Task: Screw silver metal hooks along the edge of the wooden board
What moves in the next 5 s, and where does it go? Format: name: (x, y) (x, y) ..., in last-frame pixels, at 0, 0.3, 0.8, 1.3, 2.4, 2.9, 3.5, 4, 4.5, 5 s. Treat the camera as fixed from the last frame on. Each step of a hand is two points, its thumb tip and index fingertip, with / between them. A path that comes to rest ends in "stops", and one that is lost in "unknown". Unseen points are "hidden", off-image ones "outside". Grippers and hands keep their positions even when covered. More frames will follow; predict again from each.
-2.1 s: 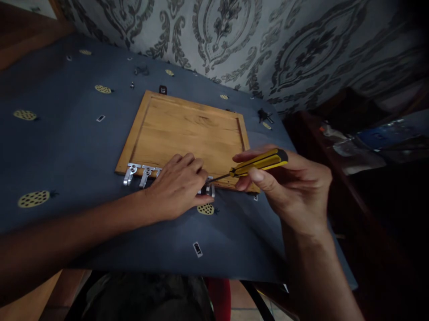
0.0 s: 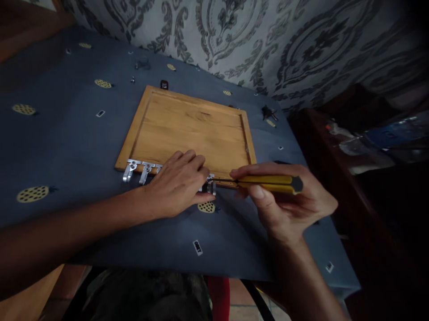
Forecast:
yellow and black screwdriver: (260, 183) (260, 163) (261, 165) (262, 170) (261, 166) (258, 165) (260, 169) (263, 168) stops
right hand: (242, 180)/(246, 169) (258, 164)/(251, 152) (243, 168)/(249, 164) (240, 170)/(257, 167) (235, 168)/(247, 165) (242, 170)/(243, 174) (241, 171)/(239, 181) unknown

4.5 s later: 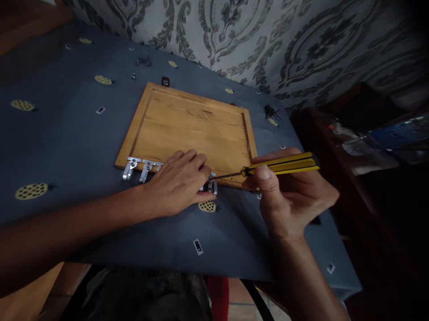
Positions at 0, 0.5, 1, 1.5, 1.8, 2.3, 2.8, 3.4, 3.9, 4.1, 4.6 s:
yellow and black screwdriver: (271, 167) (268, 168) (265, 172) (269, 169) (281, 167) (269, 167) (266, 171) (268, 172) (279, 167) (275, 167) (270, 170)
right hand: (255, 164)/(249, 170) (247, 167)/(247, 172) (246, 179)/(242, 184) (248, 166)/(248, 169) (269, 162)/(258, 164) (250, 165)/(248, 165) (250, 175)/(245, 167) (240, 168)/(245, 170) (259, 164)/(255, 165) (255, 165)/(253, 164) (251, 169)/(247, 162)

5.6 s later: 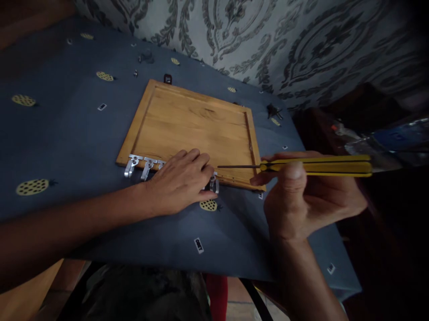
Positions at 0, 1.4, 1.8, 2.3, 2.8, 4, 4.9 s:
yellow and black screwdriver: (300, 166) (271, 168) (271, 170) (294, 167) (273, 167) (270, 164) (269, 166)
right hand: (278, 159)/(265, 163) (262, 168)/(252, 162) (250, 167)/(249, 171) (294, 161)/(271, 159) (267, 163)/(254, 162) (248, 165)/(247, 165) (243, 164)/(253, 158)

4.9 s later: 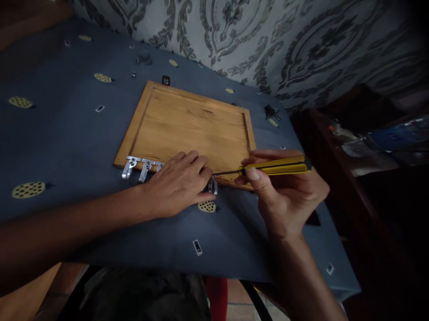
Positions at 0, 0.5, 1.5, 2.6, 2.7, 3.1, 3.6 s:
yellow and black screwdriver: (267, 168) (266, 169) (274, 166) (260, 166) (260, 166) (269, 152) (235, 141)
left hand: (211, 195)/(201, 179) (211, 195)/(200, 178) (210, 195)/(201, 178) (212, 194)/(203, 177) (213, 184)/(203, 168) (156, 84)/(157, 89) (123, 87)/(123, 96)
right hand: (241, 166)/(250, 159) (236, 166)/(240, 177) (259, 159)/(253, 166) (247, 164)/(247, 172) (252, 162)/(250, 171) (294, 144)/(270, 149) (249, 139)/(243, 144)

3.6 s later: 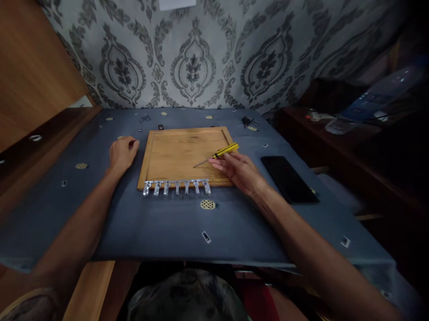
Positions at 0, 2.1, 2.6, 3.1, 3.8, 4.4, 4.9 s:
silver metal hook: (145, 119) hidden hidden (135, 127) (128, 149) (156, 150) (194, 161)
right hand: (219, 150)/(218, 154) (224, 152)/(215, 158) (220, 152)/(212, 158) (216, 155)/(209, 160) (209, 160)/(207, 163) (211, 163)/(205, 162) (208, 174)/(201, 170)

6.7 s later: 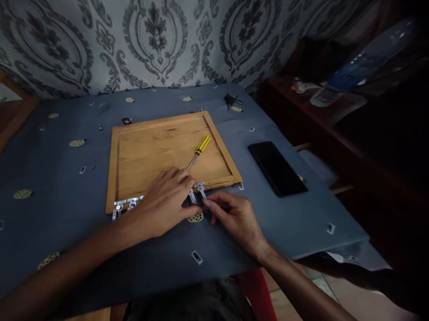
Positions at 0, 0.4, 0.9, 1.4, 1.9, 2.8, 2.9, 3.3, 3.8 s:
left hand: (199, 206)/(193, 193) (203, 203)/(196, 192) (202, 201)/(198, 191) stops
right hand: (204, 200)/(203, 207) (204, 199)/(203, 209) (211, 199)/(203, 199) (216, 203)/(202, 197) (218, 203)/(203, 193) (216, 205)/(200, 190) stops

